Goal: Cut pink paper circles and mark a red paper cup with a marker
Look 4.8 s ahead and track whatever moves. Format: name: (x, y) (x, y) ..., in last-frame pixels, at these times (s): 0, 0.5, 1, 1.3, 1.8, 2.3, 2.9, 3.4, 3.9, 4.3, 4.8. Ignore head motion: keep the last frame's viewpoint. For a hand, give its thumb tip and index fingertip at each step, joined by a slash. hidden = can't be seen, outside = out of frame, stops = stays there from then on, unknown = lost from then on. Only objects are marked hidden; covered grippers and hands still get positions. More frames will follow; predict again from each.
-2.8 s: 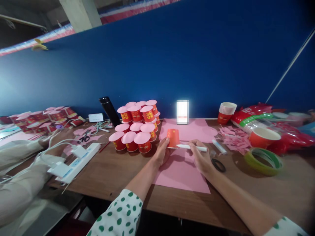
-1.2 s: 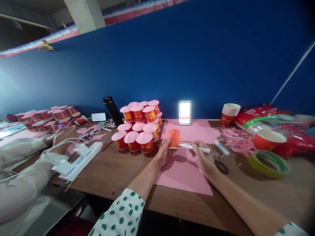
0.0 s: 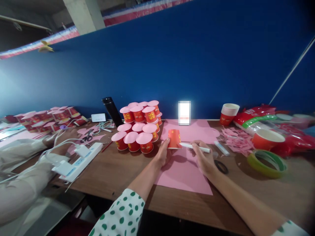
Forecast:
right hand: (193, 143)/(190, 147) (191, 143)/(189, 146) (193, 143)/(190, 146) (192, 144)/(189, 145) (188, 147)/(187, 146) stops

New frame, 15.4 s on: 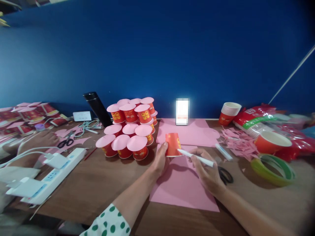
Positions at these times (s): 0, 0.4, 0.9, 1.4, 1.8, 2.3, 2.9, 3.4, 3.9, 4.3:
right hand: (193, 155)/(190, 156) (192, 156)/(190, 155) (193, 156)/(190, 155) (193, 156)/(189, 156) (193, 156)/(190, 157) (194, 157)/(191, 161) (199, 153)/(196, 160) (196, 153)/(195, 160) (197, 153)/(195, 157) (196, 153)/(194, 157)

